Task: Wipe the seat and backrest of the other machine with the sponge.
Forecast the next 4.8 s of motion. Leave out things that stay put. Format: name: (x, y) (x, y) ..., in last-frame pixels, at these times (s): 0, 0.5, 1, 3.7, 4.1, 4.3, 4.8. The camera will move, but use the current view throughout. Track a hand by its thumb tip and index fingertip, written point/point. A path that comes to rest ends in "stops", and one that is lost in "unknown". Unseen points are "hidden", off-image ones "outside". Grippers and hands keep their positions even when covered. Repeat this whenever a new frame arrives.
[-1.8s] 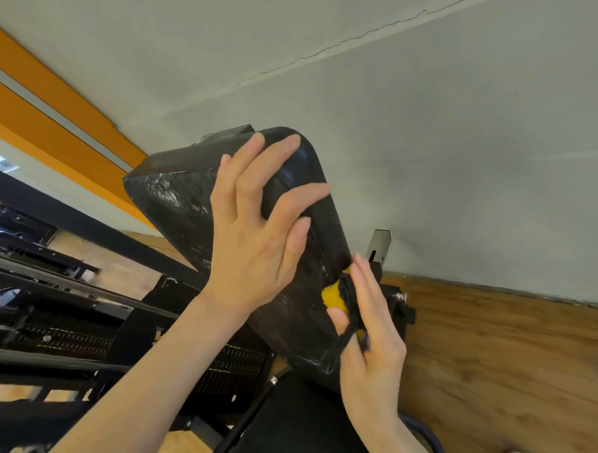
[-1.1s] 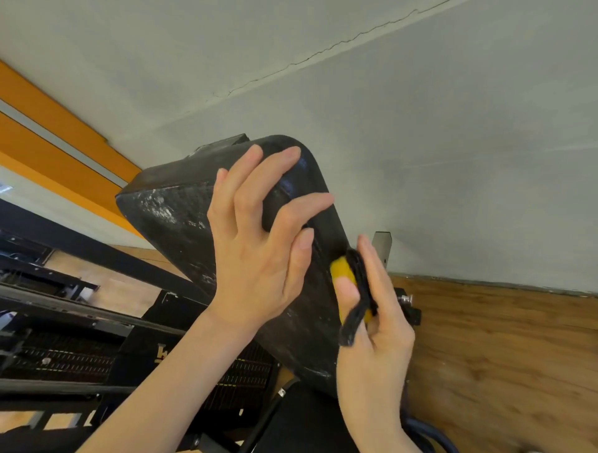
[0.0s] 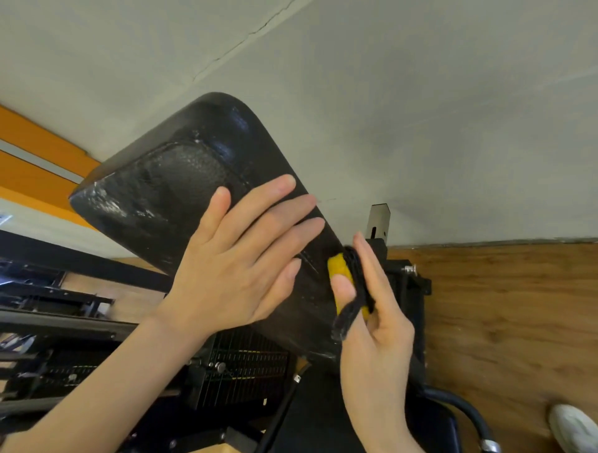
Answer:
yellow and black sponge with strap: (351, 281) (348, 290) (358, 321) hidden hidden hidden (392, 359)
left hand: (298, 235)/(313, 197) (320, 248)/(323, 208) (329, 256)/(331, 231) (351, 312)/(356, 266) (360, 311)/(361, 267) (382, 332)/(357, 267) (365, 305)/(362, 267)
right hand: (333, 277)/(359, 231) (333, 300)/(363, 251) (352, 323)/(369, 276) unknown

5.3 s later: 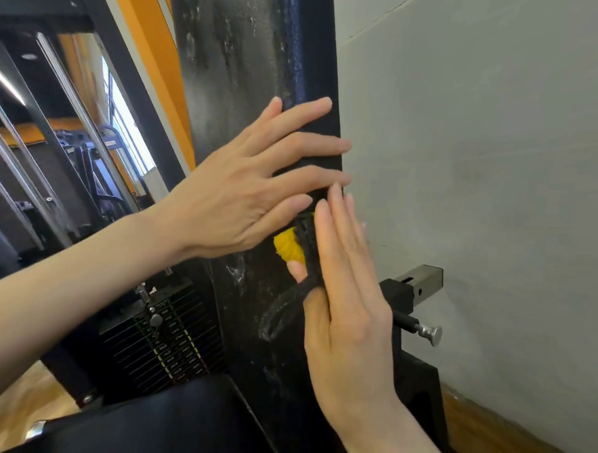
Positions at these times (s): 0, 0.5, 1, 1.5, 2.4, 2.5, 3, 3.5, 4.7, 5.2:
yellow and black sponge with strap: (304, 248) (339, 275) (333, 301) (315, 300) (340, 396) (338, 432) (329, 358) outside outside (347, 215)
left hand: (316, 182)/(339, 168) (310, 181)/(337, 169) (311, 183)/(337, 171) (295, 246)/(337, 216) (302, 292)/(341, 253) (301, 305)/(341, 268) (309, 305)/(343, 271) (321, 315)/(341, 276) (330, 320)/(349, 283) (281, 244)/(318, 186)
right hand: (307, 274)/(332, 212) (329, 269)/(370, 212) (323, 318)/(358, 256) (312, 316)/(338, 262) (332, 429)/(351, 357) (326, 448)/(345, 373) (319, 384)/(344, 327) outside/(345, 404) outside/(345, 423) (324, 255)/(343, 175)

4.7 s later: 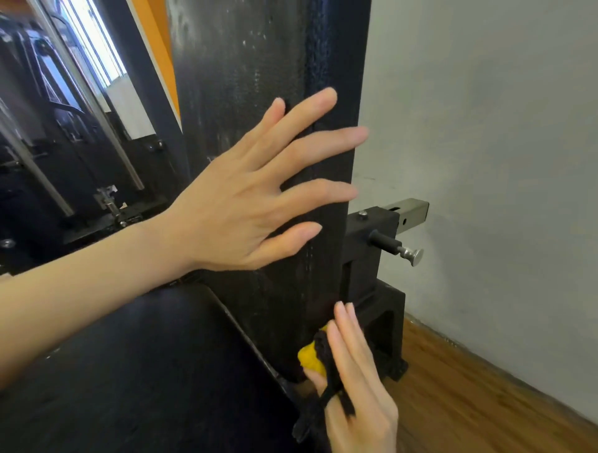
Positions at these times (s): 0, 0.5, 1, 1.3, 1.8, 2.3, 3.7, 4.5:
yellow and black sponge with strap: (324, 358) (384, 30) hidden hidden outside hidden outside hidden
left hand: (329, 204)/(350, 175) (284, 85)/(339, 15) unknown
right hand: (305, 375)/(327, 317) (346, 84)/outside unknown

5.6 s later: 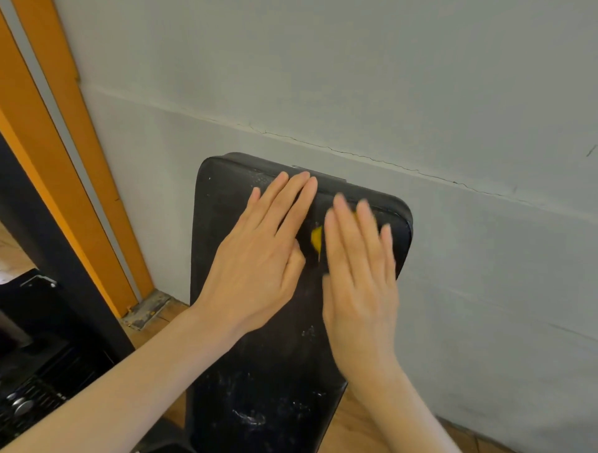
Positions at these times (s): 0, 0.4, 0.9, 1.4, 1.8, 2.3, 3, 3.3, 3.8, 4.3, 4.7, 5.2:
yellow and black sponge with strap: (338, 238) (368, 247) (345, 190) (346, 199) (350, 196) (298, 206) (309, 224) (302, 224) (300, 212) (290, 177) (276, 212) (259, 168)
left hand: (295, 232)/(308, 176) (293, 233)/(311, 179) (293, 232)/(306, 176) (271, 233)/(260, 174) (267, 230)/(253, 170) (265, 232)/(251, 174) (262, 232)/(251, 176) (262, 231)/(251, 176) (261, 234)/(250, 178) (259, 231)/(251, 178) (242, 233)/(232, 175) (241, 227)/(234, 178)
right hand: (346, 252)/(339, 208) (377, 275)/(383, 216) (350, 214)/(360, 163) (346, 211)/(354, 169) (342, 195)/(353, 159) (297, 230)/(300, 180) (321, 240)/(307, 192) (312, 240)/(303, 193) (300, 221)/(308, 175) (283, 187)/(296, 151) (276, 236)/(273, 183) (260, 182)/(273, 140)

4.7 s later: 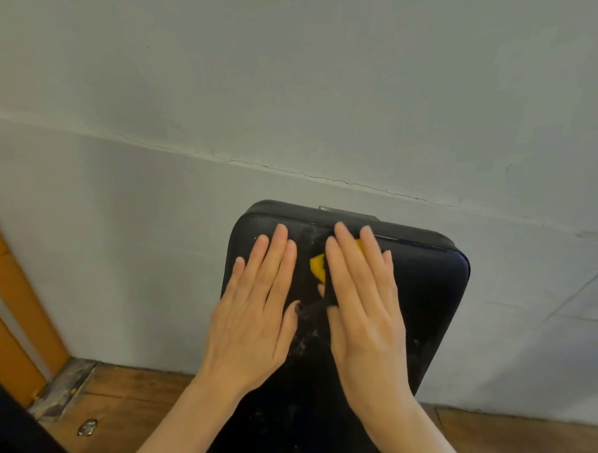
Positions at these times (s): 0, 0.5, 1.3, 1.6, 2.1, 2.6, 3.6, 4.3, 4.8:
yellow and black sponge with strap: (336, 266) (316, 222) (343, 224) (316, 211) (331, 270) (334, 255) (243, 216) (267, 217) (265, 232)
left hand: (289, 293)/(284, 233) (294, 289)/(284, 234) (297, 292)/(287, 236) (292, 290)/(282, 237) (290, 291)/(281, 238) (291, 296)/(284, 238) (283, 333)/(261, 280) (277, 371)/(254, 315) (280, 373)/(254, 314)
right hand: (334, 291)/(337, 237) (322, 237)/(329, 190) (342, 241)/(350, 188) (320, 233)/(321, 182) (335, 283)/(332, 236) (344, 277)/(335, 224) (249, 238)/(231, 185) (269, 238)/(253, 187) (277, 256)/(251, 206)

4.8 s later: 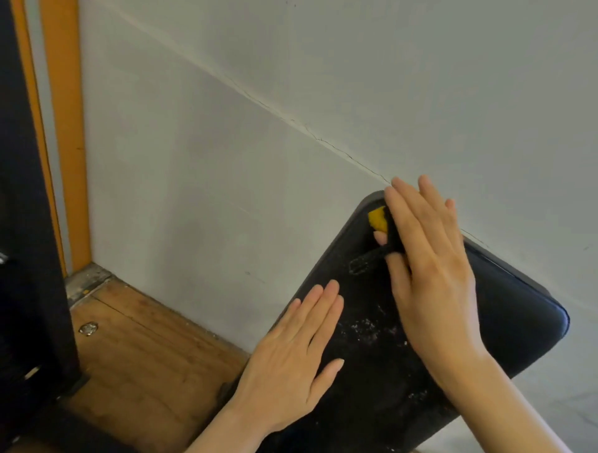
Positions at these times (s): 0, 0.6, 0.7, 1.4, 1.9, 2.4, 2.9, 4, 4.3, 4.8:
yellow and black sponge with strap: (393, 221) (369, 207) (329, 255) (383, 293) (399, 269) (388, 312) (409, 307) (415, 334) (448, 335) (433, 338)
left hand: (340, 352)/(334, 291) (331, 370)/(325, 308) (332, 369)/(324, 307) (335, 370)/(326, 310) (332, 367)/(323, 307) (344, 371)/(342, 311) (354, 339)/(361, 290) (357, 337)/(364, 292) (353, 338)/(365, 295) (361, 357)/(393, 322)
right hand: (394, 247)/(393, 193) (361, 228)/(355, 186) (329, 275)/(310, 235) (381, 302)/(378, 262) (392, 288)/(404, 242) (389, 325)/(399, 281) (414, 309)/(424, 276) (408, 331)/(425, 302) (442, 329)/(473, 309) (436, 340)/(456, 313)

